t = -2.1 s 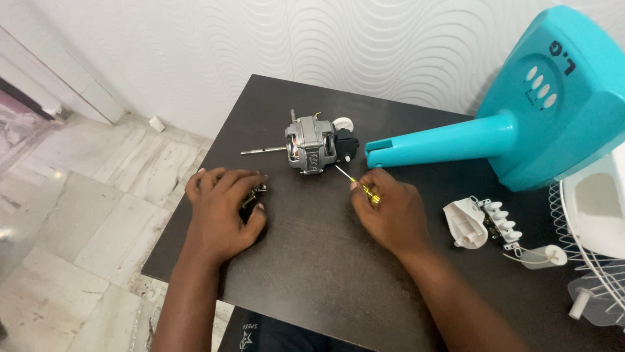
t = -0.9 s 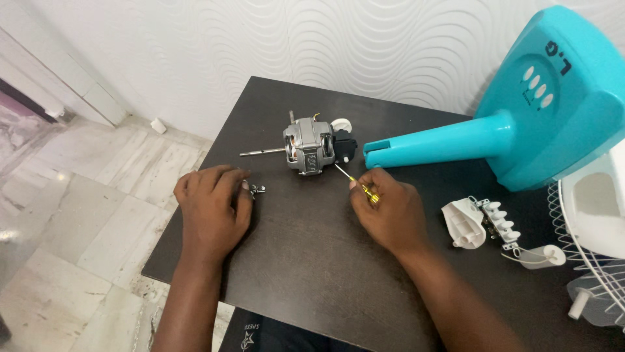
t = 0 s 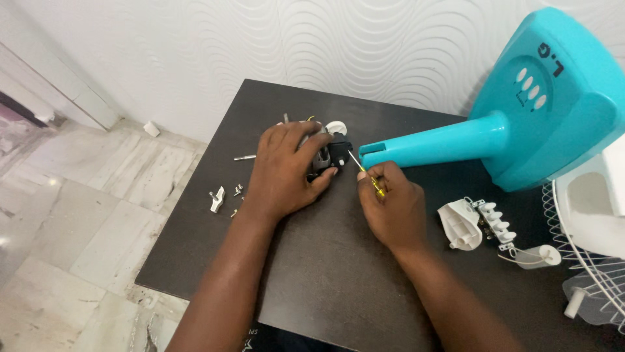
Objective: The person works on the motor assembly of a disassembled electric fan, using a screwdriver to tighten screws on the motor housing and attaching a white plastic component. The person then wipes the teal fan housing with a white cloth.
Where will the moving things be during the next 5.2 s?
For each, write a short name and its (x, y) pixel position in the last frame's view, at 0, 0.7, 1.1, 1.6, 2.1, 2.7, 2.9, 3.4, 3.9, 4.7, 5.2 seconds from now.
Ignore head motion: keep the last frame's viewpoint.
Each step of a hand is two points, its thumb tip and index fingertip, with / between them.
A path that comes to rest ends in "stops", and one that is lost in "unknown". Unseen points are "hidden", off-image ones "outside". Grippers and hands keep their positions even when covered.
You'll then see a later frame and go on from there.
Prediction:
yellow-handled screwdriver: (370, 177) (358, 189) (359, 194) (363, 198) (367, 204) (370, 196) stops
white plastic oscillation knob: (574, 303) (574, 303) (574, 303) (574, 303) (574, 303) (574, 303) (574, 303) (574, 303) (574, 303) (532, 293) (448, 279)
left hand: (333, 172)/(329, 136) (338, 164)/(335, 140) (336, 168)/(338, 144) (357, 207)/(367, 191) (361, 212)/(367, 195) (400, 263)/(394, 254) (435, 291)/(425, 280) (497, 302)/(497, 291) (493, 311)/(491, 303) (490, 312)/(492, 304) (431, 298)/(439, 292)
right hand: (361, 176)/(370, 178) (353, 194)/(365, 197) (352, 198)/(364, 195) (371, 195)/(373, 192) (381, 217)/(384, 199) (431, 268)/(435, 251) (449, 281)/(452, 263) (509, 294)/(521, 293) (549, 302)/(579, 295) (519, 302)/(535, 318) (442, 302)/(453, 295)

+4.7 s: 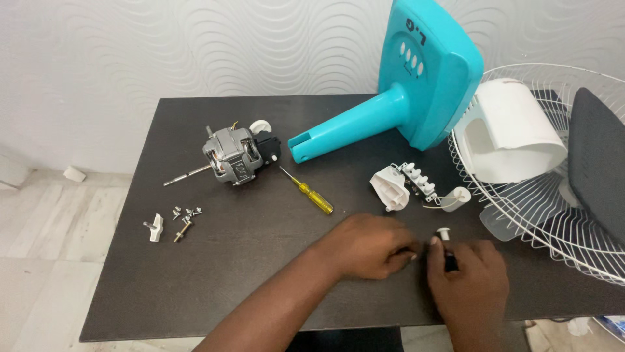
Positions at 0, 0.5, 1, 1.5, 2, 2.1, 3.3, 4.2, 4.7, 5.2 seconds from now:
white plastic oscillation knob: (444, 236) (377, 244) (302, 230) (278, 208) (272, 180) (274, 178) (270, 176) (278, 175) (269, 172) (265, 169)
left hand: (409, 260)/(411, 253) (362, 262)/(369, 256) (294, 239)/(292, 228) (270, 208)/(264, 201) (256, 191)/(252, 183) (253, 184)/(248, 174) (253, 158)/(245, 140) (252, 158)/(233, 131) stops
right hand: (435, 246)/(450, 255) (374, 264)/(383, 255) (313, 259)/(302, 239) (280, 222)/(277, 194) (272, 186)/(270, 171) (273, 185)/(272, 169) (263, 185)/(273, 171) (267, 185)/(274, 168) (268, 187)/(274, 173) (264, 182)/(270, 173)

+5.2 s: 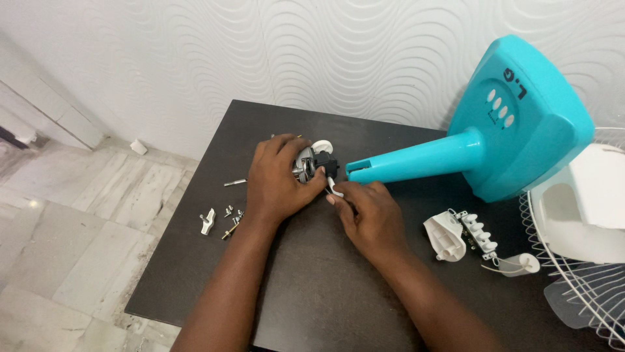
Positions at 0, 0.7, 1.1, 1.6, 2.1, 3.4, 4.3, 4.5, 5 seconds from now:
right hand: (330, 200)/(335, 191) (325, 202)/(345, 197) (327, 204)/(334, 191) (323, 203)/(346, 205) (331, 206)/(337, 191) (327, 198)/(340, 187) (327, 198)/(341, 191) (324, 203)/(337, 189) (327, 199)/(344, 202)

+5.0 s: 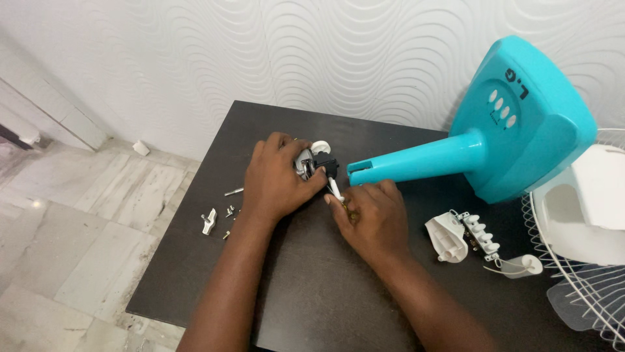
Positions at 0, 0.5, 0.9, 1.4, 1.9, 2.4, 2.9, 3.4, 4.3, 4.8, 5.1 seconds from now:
right hand: (328, 200)/(346, 203) (337, 201)/(334, 190) (328, 206)/(329, 192) (337, 205)/(337, 190) (328, 207)/(330, 192) (333, 205)/(333, 191) (335, 203)/(335, 181) (330, 198)/(339, 179) (330, 205)/(340, 169) stops

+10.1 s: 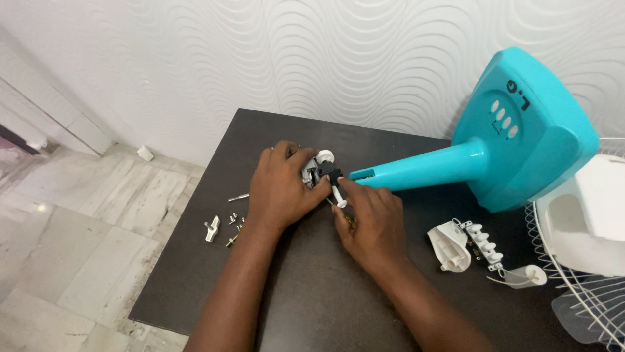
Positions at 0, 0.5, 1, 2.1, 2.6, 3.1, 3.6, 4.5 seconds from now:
right hand: (335, 210)/(341, 179) (333, 211)/(342, 184) (335, 213)/(340, 197) (334, 211)/(349, 201) (337, 213)/(347, 204) (335, 211)/(350, 208) (339, 214)/(345, 202) (334, 212)/(351, 200)

